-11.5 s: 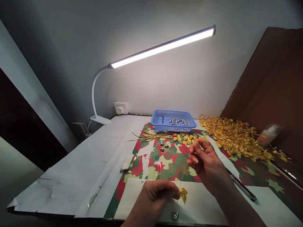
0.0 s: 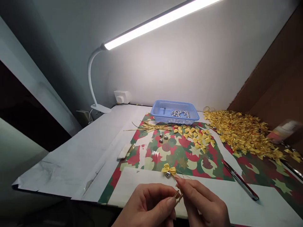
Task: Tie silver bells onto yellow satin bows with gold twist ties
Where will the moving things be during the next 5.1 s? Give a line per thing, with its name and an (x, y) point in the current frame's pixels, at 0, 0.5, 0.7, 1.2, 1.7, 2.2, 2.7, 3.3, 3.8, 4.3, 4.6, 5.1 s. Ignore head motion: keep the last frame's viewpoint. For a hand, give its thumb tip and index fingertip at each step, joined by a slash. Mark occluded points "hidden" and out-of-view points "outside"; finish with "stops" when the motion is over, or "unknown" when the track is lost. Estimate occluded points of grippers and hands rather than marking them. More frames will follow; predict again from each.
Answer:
gold twist tie: (178, 197) (172, 201) (172, 202) (178, 199) (174, 200) (172, 203) (171, 203) (174, 205) (172, 206) (169, 202) (171, 203) (173, 202)
thin gold thread: (177, 177) (185, 178) (186, 178) (185, 177) (184, 177) (187, 178) stops
right hand: (184, 192)/(176, 178) (179, 197)/(171, 184) (178, 198)/(171, 185) (183, 187)/(173, 174) (184, 197)/(174, 189) (181, 197)/(172, 190) (177, 198)/(171, 192) (178, 203)/(172, 211) (177, 206)/(173, 213) (177, 204)/(176, 215) (178, 204)/(175, 213) (178, 208)/(170, 209)

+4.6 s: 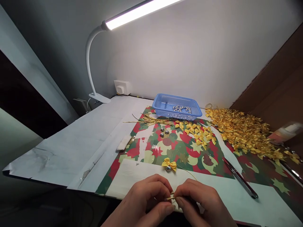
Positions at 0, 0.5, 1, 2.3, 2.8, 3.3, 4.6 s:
yellow satin bow: (169, 164) (169, 164) (169, 164) (169, 164) (169, 164) (169, 164) (181, 173)
gold twist tie: (170, 197) (173, 197) (172, 197) (177, 188) (175, 192) (174, 191) (177, 185)
left hand: (172, 203)/(171, 215) (168, 200)/(170, 217) (168, 198)/(171, 217) (182, 187)/(182, 200) (178, 185)/(178, 200) unknown
right hand: (177, 198)/(174, 207) (177, 203)/(170, 203) (177, 198)/(173, 207) (176, 188)/(174, 193) (179, 189)/(175, 194) (180, 185)/(179, 196) (188, 180)/(182, 183)

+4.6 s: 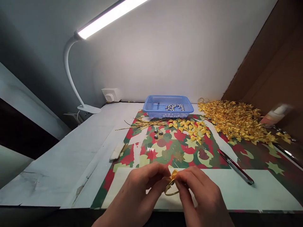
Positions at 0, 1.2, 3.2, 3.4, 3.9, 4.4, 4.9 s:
yellow satin bow: (174, 175) (172, 183) (167, 176) stops
gold twist tie: (171, 188) (174, 191) (165, 189) stops
thin gold thread: hidden (179, 171) (176, 185) (176, 182) stops
left hand: (169, 179)/(172, 183) (170, 182)/(177, 185) (169, 176)/(161, 173) stops

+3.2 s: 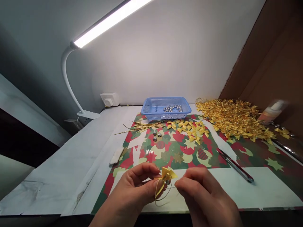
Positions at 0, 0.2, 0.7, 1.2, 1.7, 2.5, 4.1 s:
yellow satin bow: (165, 178) (166, 178) (165, 178) (165, 179) (166, 180) (167, 188) (166, 191)
gold twist tie: (162, 192) (163, 190) (164, 189) (163, 189) (164, 190) (163, 200) (161, 204)
thin gold thread: (173, 187) (174, 184) (174, 183) (173, 184) (174, 184) (175, 212) (170, 214)
left hand: (166, 178)/(159, 176) (167, 178)/(160, 174) (169, 177)/(161, 174) (168, 178)/(161, 175) (168, 180)/(161, 175) (169, 185)/(162, 185) (168, 189)/(162, 189)
right hand: (183, 187)/(176, 191) (181, 186)/(176, 188) (181, 184)/(175, 190) (182, 186)/(175, 190) (181, 186)/(174, 190) (182, 185)/(175, 195) (177, 191)/(169, 193)

